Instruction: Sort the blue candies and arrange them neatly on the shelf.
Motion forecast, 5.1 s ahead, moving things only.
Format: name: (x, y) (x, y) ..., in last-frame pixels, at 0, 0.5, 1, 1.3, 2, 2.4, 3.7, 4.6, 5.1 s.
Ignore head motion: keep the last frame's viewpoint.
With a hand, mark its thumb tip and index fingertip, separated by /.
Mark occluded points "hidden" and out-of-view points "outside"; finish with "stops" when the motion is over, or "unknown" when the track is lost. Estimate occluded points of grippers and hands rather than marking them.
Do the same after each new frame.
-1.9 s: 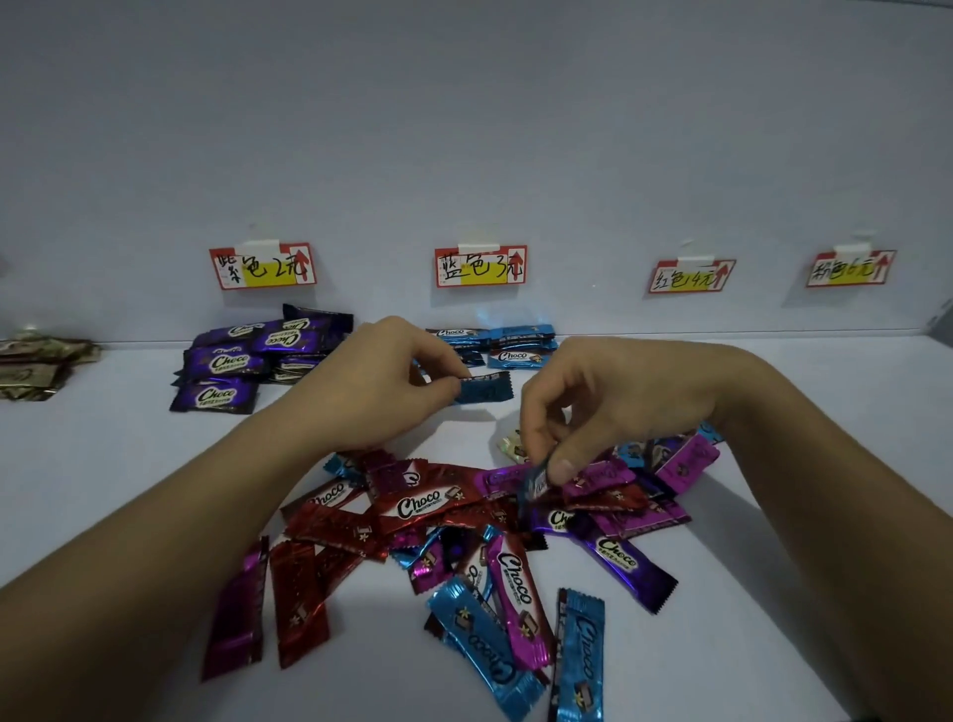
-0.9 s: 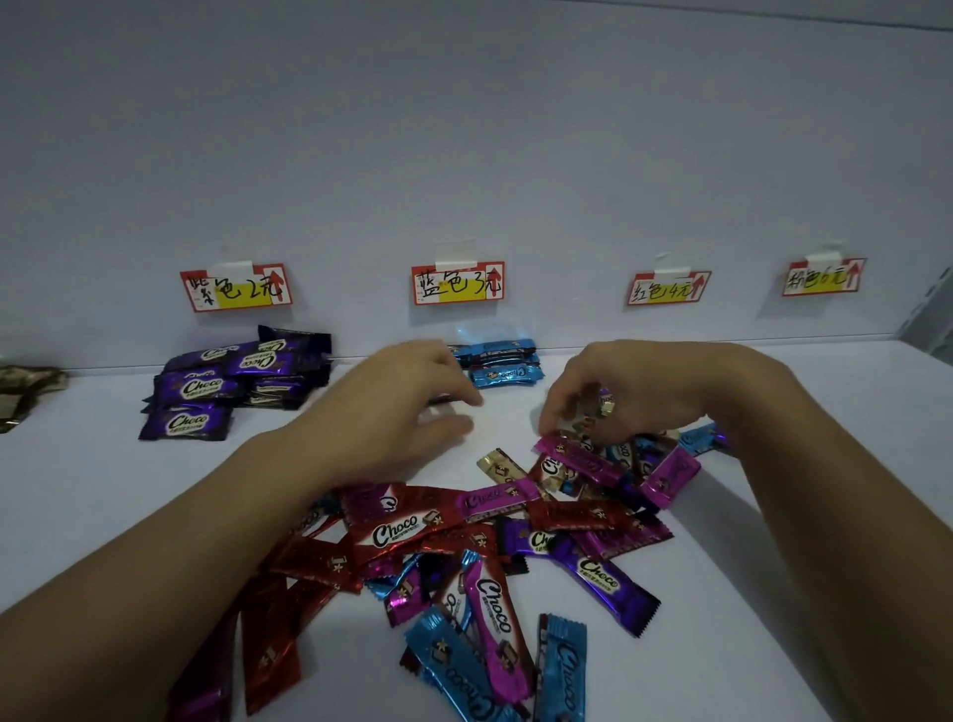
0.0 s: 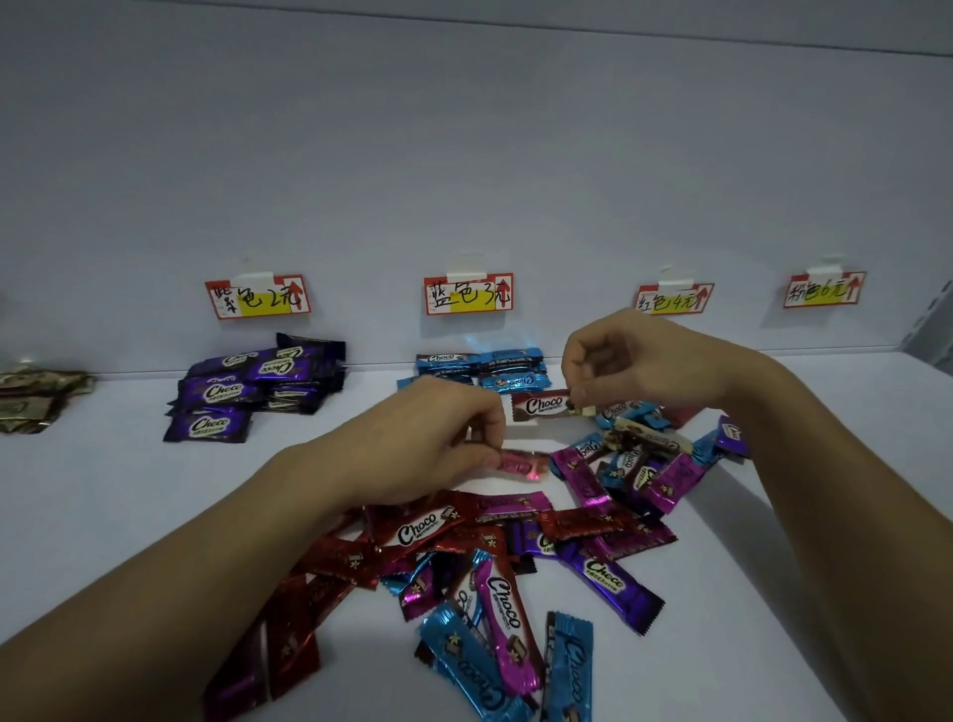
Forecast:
gold and brown candy packet: (515, 464) (187, 368) outside outside hidden hidden outside hidden hidden
gold and brown candy packet: (549, 405) (291, 362) outside outside hidden hidden hidden hidden hidden
purple candy packet: (614, 585) (614, 585) (614, 585) (614, 585) (614, 585) (619, 589) (266, 354) (266, 370) hidden
purple candy packet: (538, 540) (538, 540) (538, 540) (538, 540) (538, 540) hidden (211, 367) (194, 369) hidden
left hand: (504, 458)/(502, 450) (155, 378)/(167, 371) outside outside (421, 384)/(427, 352) (564, 572)/(545, 527) (191, 393)/(199, 382) (459, 424)/(469, 404) (470, 631)/(494, 575)
right hand: (571, 399)/(572, 395) (340, 358)/(335, 352) (20, 369)/(15, 379) (15, 387)/(28, 387) (545, 359)/(532, 345) (599, 570)/(612, 540) (297, 334)/(301, 329) (557, 375)/(511, 369) (551, 569)/(534, 551)

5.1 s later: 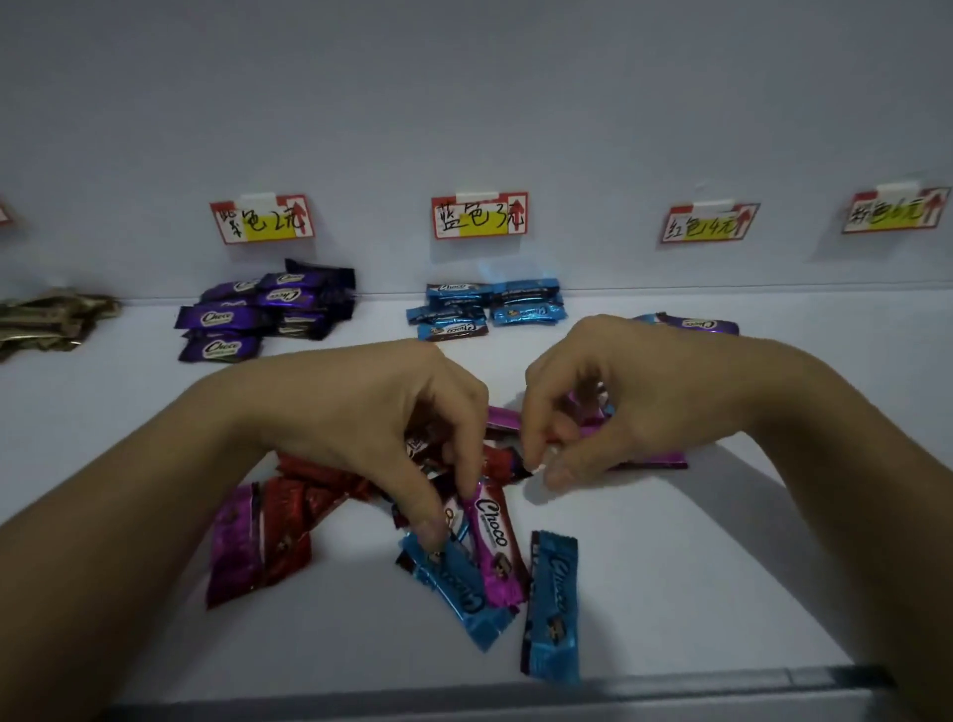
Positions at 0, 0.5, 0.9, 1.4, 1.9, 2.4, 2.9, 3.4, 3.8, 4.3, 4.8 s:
blue candy packet: (459, 590) (468, 564) (486, 404) (441, 331) (425, 332) (425, 332) (425, 332) (425, 332) hidden hidden hidden
blue candy packet: (552, 604) (562, 596) (532, 365) (509, 313) (496, 288) hidden hidden hidden hidden hidden hidden
blue candy packet: hidden hidden hidden hidden hidden hidden (399, 425) (417, 389) (439, 332) stops
blue candy packet: hidden hidden hidden hidden hidden hidden (477, 471) (500, 353) (522, 291) stops
red candy packet: hidden hidden (480, 451) (480, 451) (511, 456) (543, 462) (576, 469) (591, 491) stops
left hand: (454, 541)/(483, 492) (438, 577)/(480, 531) (457, 413)/(472, 392) (446, 338)/(435, 329) (361, 414)/(390, 396) (384, 420)/(409, 409) (376, 401)/(389, 402) (389, 378)/(383, 388) (415, 311)/(412, 316) (472, 396)/(514, 377) (514, 396)/(522, 387)
right hand: (541, 490)/(525, 473) (568, 578)/(538, 552) (549, 389)/(548, 367) (526, 301)/(515, 297) (415, 453)/(382, 442) (400, 445)/(381, 453) (463, 470)/(444, 452) (497, 363)/(505, 342) (550, 293)/(542, 286) (566, 335)/(562, 344) (595, 395)/(572, 373)

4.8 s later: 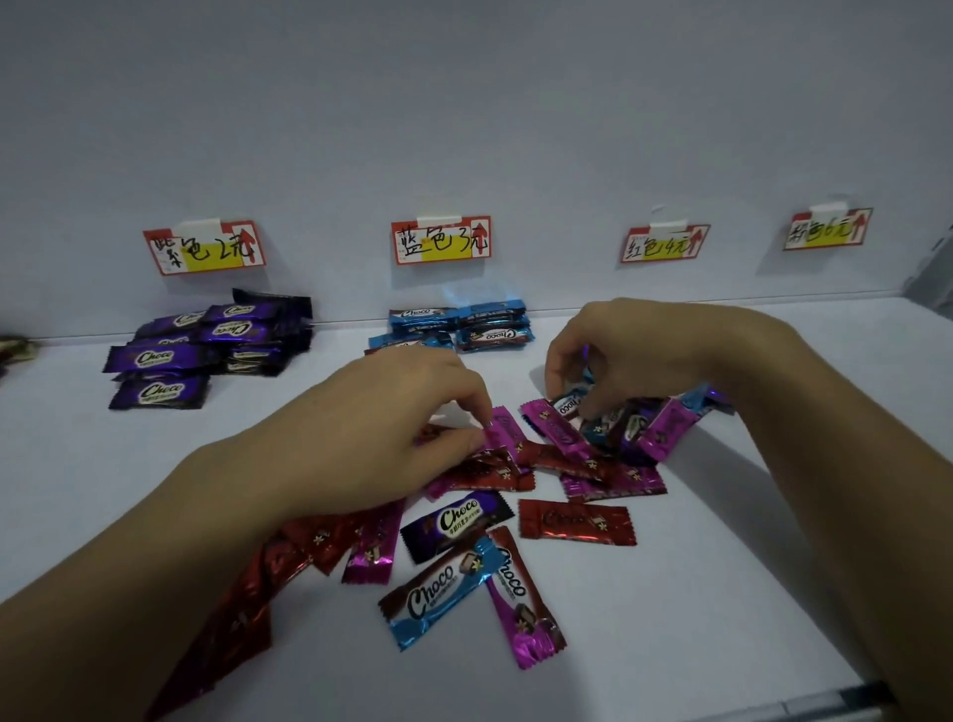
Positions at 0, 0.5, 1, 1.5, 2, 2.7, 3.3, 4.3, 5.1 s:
blue candy packet: (572, 402) (577, 314) (572, 288) (513, 314) (494, 332) hidden hidden hidden hidden
blue candy packet: hidden hidden (616, 397) (435, 321) (421, 342) hidden hidden hidden hidden
blue candy packet: hidden hidden hidden hidden hidden (660, 356) (697, 301) (549, 278) (500, 337)
blue candy packet: hidden hidden hidden hidden hidden hidden (652, 360) (417, 298) (428, 351)
left hand: (493, 428)/(499, 416) (655, 423)/(615, 393) (598, 383)/(597, 391) (405, 331)/(414, 317) (404, 349)/(418, 339) (607, 363)/(623, 366) (656, 339)/(619, 363) (383, 323)/(395, 311) (444, 363)/(457, 331)
right hand: (571, 417)/(547, 396) (589, 328)/(590, 311) (590, 300)/(589, 277) (548, 310)/(542, 302) (522, 308)/(511, 294) (644, 349)/(622, 346) (660, 301)/(665, 300) (556, 293)/(557, 291) (594, 297)/(575, 301)

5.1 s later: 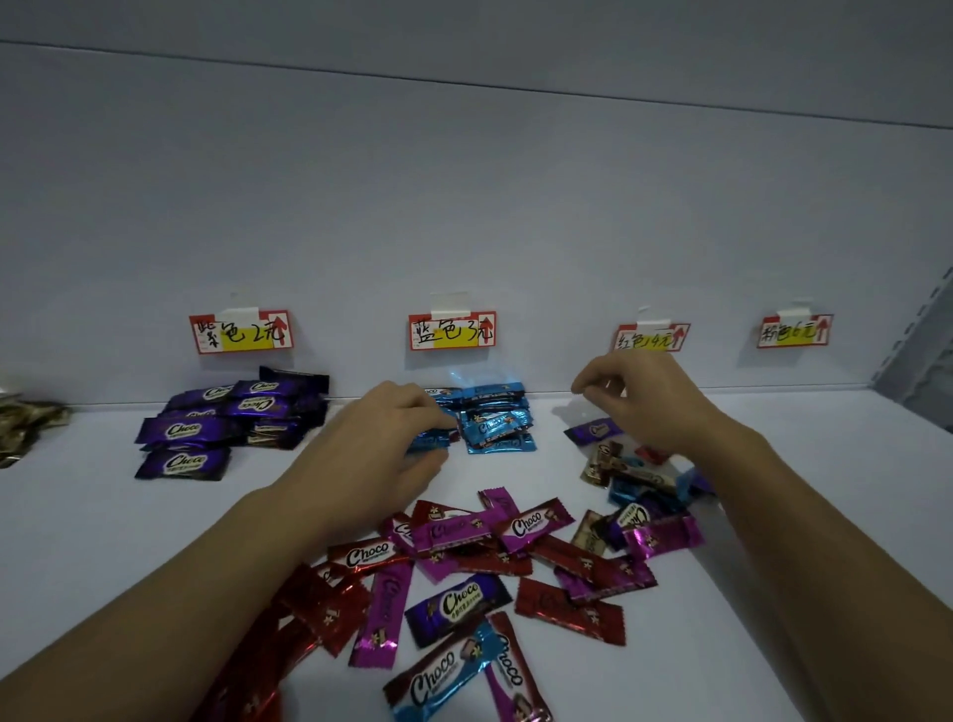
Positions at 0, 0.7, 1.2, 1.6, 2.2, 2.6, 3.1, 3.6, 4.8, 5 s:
purple candy packet: (594, 432) (608, 426) (443, 372) (175, 395) (182, 427) (197, 430) (217, 434) (217, 434) hidden hidden
purple candy packet: hidden (657, 425) (551, 370) (274, 374) (267, 437) (274, 447) (282, 459) (282, 459) hidden hidden
gold and brown candy packet: (602, 463) (602, 463) (602, 463) (602, 463) (602, 463) (602, 463) (602, 463) (598, 457) outside outside
gold and brown candy packet: (643, 473) (643, 473) (643, 473) (643, 473) (643, 473) (643, 473) (643, 473) (644, 465) outside outside
left hand: (451, 445)/(463, 415) (595, 425)/(582, 422) (420, 376)/(421, 373) (156, 408)/(153, 406) (186, 431)/(198, 416) (312, 437)/(327, 407) (602, 437)/(601, 409) (604, 479)/(613, 447) outside outside
right hand: (588, 386)/(571, 388) (675, 430)/(657, 410) (560, 386)/(568, 373) (294, 367)/(285, 371) (281, 439)/(276, 422) (470, 427)/(456, 412) (681, 414)/(650, 409) (649, 475)/(635, 457) outside outside

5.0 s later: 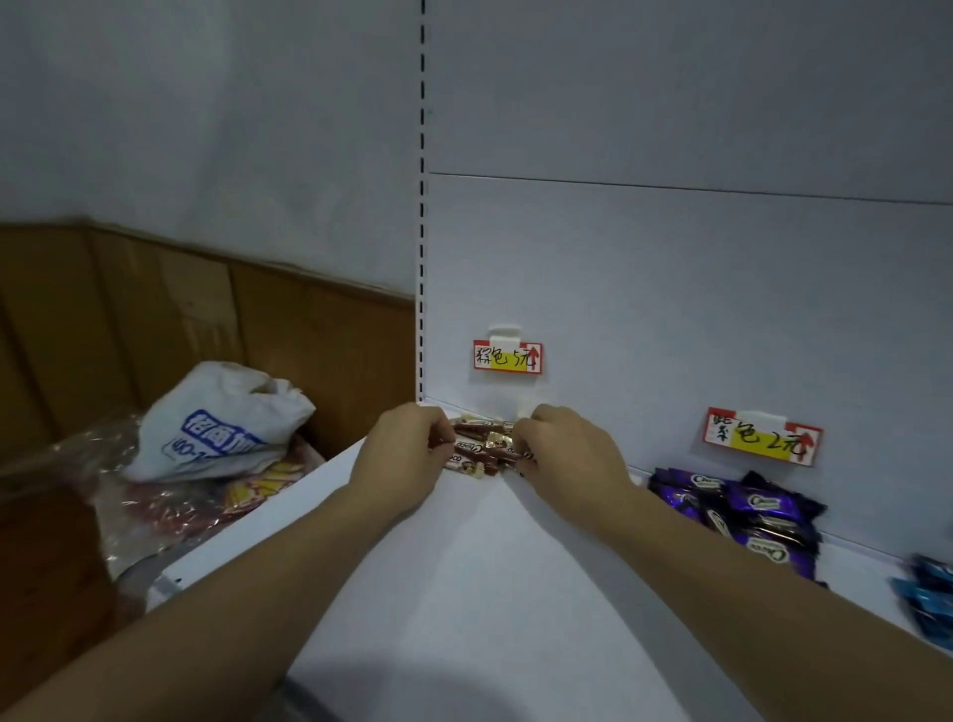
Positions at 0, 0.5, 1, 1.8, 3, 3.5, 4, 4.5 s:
purple candy packet: outside outside outside hidden outside (808, 557) (908, 603) hidden
left hand: (450, 444)/(454, 442) (561, 465)/(560, 443) outside outside outside (768, 541)/(764, 521) outside outside
right hand: (520, 450)/(519, 444) (671, 470)/(670, 460) outside outside outside outside outside outside

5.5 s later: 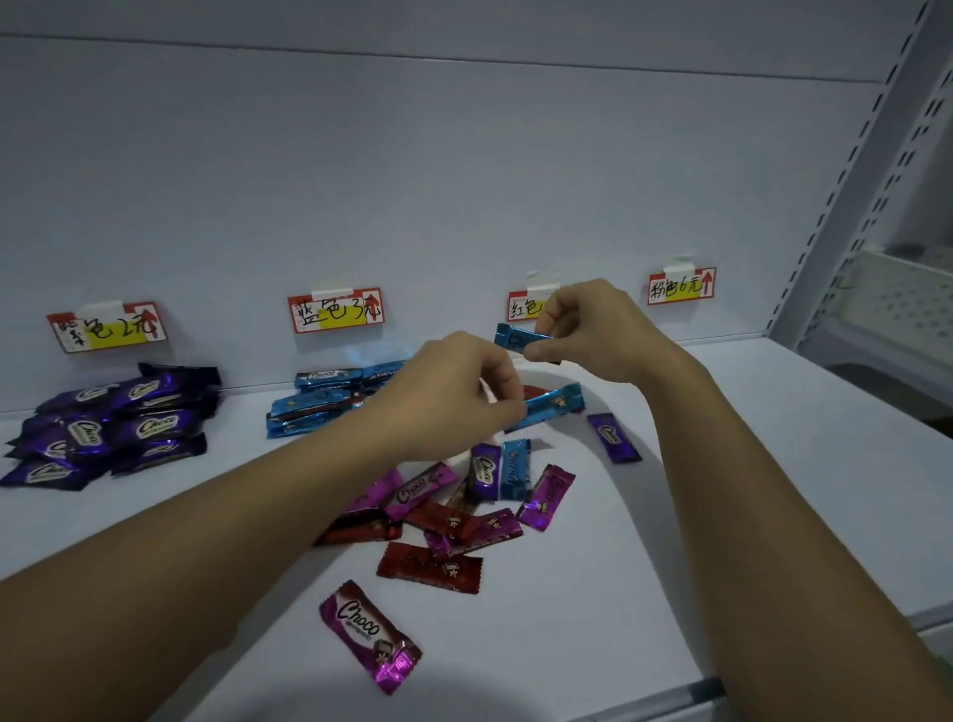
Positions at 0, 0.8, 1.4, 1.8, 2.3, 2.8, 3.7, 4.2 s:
blue candy packet: (523, 341) (377, 363) (381, 367) hidden hidden hidden hidden hidden
blue candy packet: (543, 406) (320, 376) (302, 395) hidden hidden hidden hidden hidden
blue candy packet: (515, 469) (515, 469) (511, 470) (518, 457) (418, 365) (392, 368) hidden hidden
purple candy packet: (484, 472) (484, 472) (480, 476) (475, 448) (384, 461) (383, 455) (330, 400) outside
purple candy packet: (612, 438) (612, 438) (612, 438) (612, 438) (612, 438) (612, 438) (530, 410) (109, 372)
left hand: (521, 405)/(520, 409) (304, 395)/(316, 381) (491, 456)/(470, 430) (479, 455)/(477, 432) (372, 449)/(387, 441) (409, 455)/(394, 433) (328, 398)/(315, 391) outside
right hand: (522, 355)/(541, 339) (416, 352)/(410, 348) (516, 466)/(493, 456) (536, 450)/(529, 441) (438, 371)/(434, 365) (421, 367)/(418, 361) (554, 431)/(542, 407) (144, 378)/(135, 368)

